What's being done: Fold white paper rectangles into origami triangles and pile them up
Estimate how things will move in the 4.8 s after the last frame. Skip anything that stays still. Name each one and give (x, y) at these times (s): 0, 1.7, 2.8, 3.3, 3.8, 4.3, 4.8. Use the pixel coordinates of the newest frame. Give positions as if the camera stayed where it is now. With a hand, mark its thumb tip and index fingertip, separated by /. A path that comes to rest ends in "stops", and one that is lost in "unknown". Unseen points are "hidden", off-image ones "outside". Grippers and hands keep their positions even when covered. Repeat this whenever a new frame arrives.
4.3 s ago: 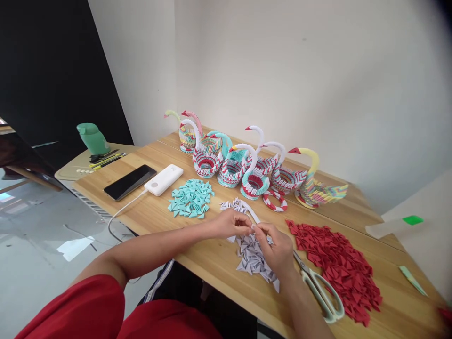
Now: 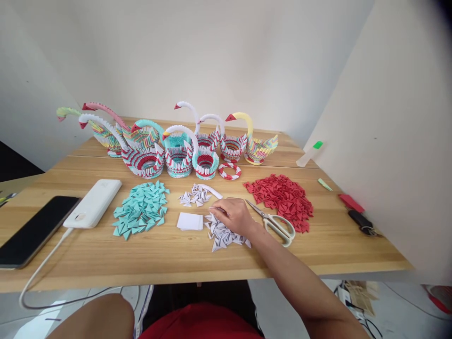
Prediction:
small white folded paper piece: hidden hidden hidden hidden (223, 198) (219, 197) (212, 197)
right hand: (211, 209)/(213, 212) (211, 210)/(212, 211) (211, 210)/(212, 211) (211, 210)/(212, 212) (225, 192)/(224, 202) (222, 196)/(215, 196) (216, 199)/(219, 206)

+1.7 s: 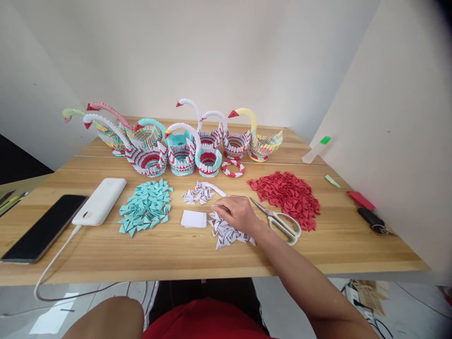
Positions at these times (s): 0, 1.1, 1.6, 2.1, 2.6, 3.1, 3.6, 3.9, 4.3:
small white folded paper piece: hidden hidden hidden (226, 196) (222, 195) (216, 195) stops
right hand: (214, 208)/(215, 209) (215, 208)/(215, 209) (214, 208)/(216, 210) (228, 190)/(227, 200) (225, 194)/(219, 194) (219, 196)/(222, 204) (222, 197)/(223, 205) (221, 198)/(221, 205) (221, 198)/(218, 197)

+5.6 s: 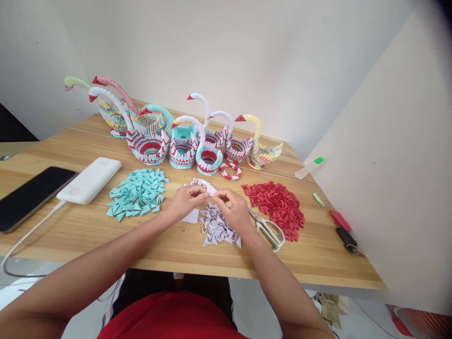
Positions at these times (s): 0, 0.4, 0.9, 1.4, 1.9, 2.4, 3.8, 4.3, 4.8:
left hand: (208, 194)/(204, 202) (208, 194)/(203, 202) (209, 194)/(204, 202) (211, 197)/(207, 202) (211, 198)/(208, 204) (212, 203)/(209, 208) (211, 195)/(208, 197) stops
right hand: (215, 197)/(214, 199) (215, 198)/(214, 199) (216, 195)/(215, 197) (216, 194)/(216, 191) (215, 195)/(213, 190) (212, 198)/(214, 201) (221, 193)/(215, 185) (218, 192)/(213, 198) (215, 196)/(213, 198)

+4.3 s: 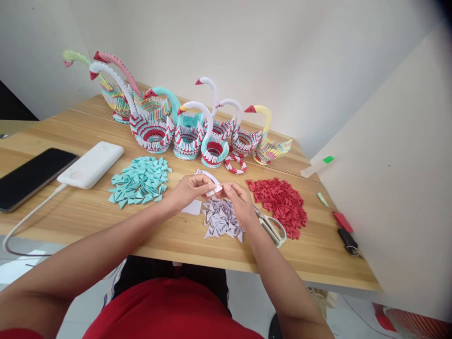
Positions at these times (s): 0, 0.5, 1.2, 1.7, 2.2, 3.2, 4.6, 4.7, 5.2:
left hand: (216, 187)/(212, 191) (218, 187)/(213, 192) (216, 187)/(212, 191) (214, 183)/(211, 190) (218, 190)/(211, 196) (215, 190)/(213, 197) (218, 196)/(218, 198) (218, 195)/(216, 198) (217, 192)/(211, 198)

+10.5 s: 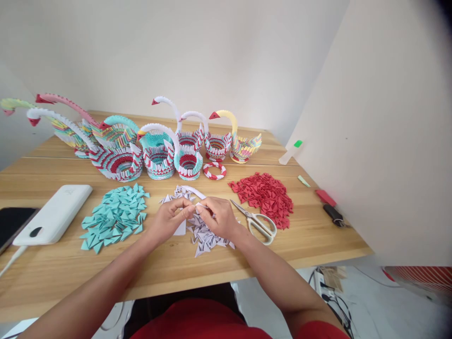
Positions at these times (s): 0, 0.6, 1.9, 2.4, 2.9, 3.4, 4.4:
right hand: (199, 208)/(202, 215) (200, 207)/(202, 215) (200, 207)/(202, 214) (200, 207)/(202, 214) (204, 197)/(201, 202) (198, 203)/(199, 208) (199, 200)/(198, 203)

